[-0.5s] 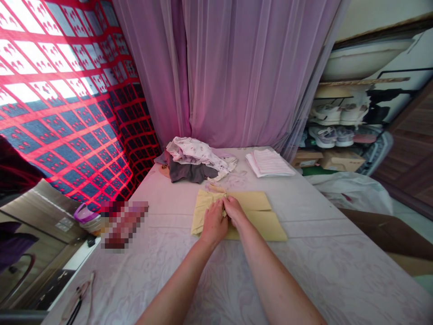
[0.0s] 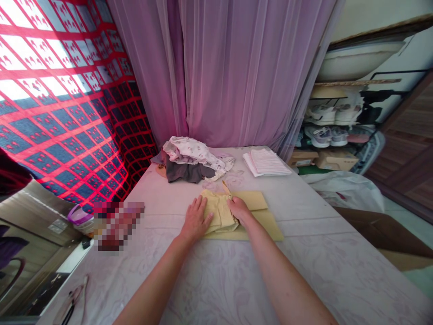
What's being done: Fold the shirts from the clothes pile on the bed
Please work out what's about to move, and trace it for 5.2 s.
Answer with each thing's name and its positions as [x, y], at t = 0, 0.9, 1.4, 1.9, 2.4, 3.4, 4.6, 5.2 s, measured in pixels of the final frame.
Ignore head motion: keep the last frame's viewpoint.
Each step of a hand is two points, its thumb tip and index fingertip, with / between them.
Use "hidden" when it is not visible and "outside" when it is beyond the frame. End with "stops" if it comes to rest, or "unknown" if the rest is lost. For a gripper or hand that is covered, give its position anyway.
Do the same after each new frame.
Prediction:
left hand: [210, 212]/[205, 198] [204, 222]/[199, 206] [208, 210]/[203, 196] [211, 212]/[205, 199] [211, 205]/[213, 197] [210, 192]/[209, 199] [213, 194]/[211, 192] [208, 211]/[210, 209]
right hand: [226, 199]/[225, 203] [216, 203]/[218, 198] [213, 193]/[217, 191] [230, 196]/[232, 191] [237, 197]/[240, 193] [220, 197]/[219, 194] [215, 198]/[213, 204] [221, 204]/[221, 212]

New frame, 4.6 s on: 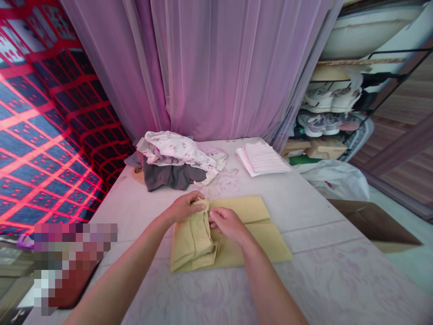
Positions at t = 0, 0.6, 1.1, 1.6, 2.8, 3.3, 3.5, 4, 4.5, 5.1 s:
left hand: [205, 207]/[202, 203] [200, 235]/[203, 229] [196, 246]/[201, 238] [202, 255]/[208, 241] [192, 227]/[194, 211] [196, 230]/[194, 211] [195, 235]/[193, 219] [198, 249]/[199, 248] [200, 260]/[201, 246] [191, 257]/[197, 253]
right hand: [208, 213]/[206, 220] [216, 223]/[217, 232] [213, 247]/[208, 234] unknown

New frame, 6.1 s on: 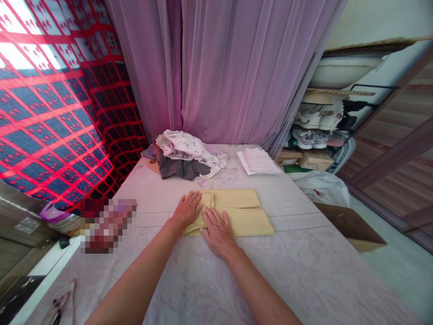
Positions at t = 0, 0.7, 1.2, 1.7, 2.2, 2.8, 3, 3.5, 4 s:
left hand: [202, 204]/[203, 195] [205, 213]/[206, 202] [205, 208]/[207, 198] [209, 212]/[207, 197] [208, 213]/[211, 200] [208, 213]/[209, 198] [209, 213]/[210, 199] [211, 214]/[210, 200] [210, 214]/[209, 209]

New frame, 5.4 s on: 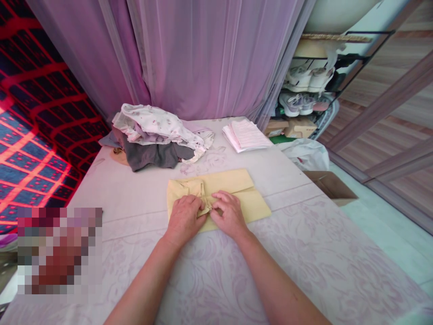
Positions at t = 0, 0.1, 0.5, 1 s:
left hand: [205, 215]/[201, 212] [206, 216]/[203, 213] [198, 209]/[202, 200] [200, 210]/[201, 195]
right hand: [214, 210]/[212, 212] [215, 208]/[212, 209] [209, 211]/[206, 211] [203, 223]/[197, 209]

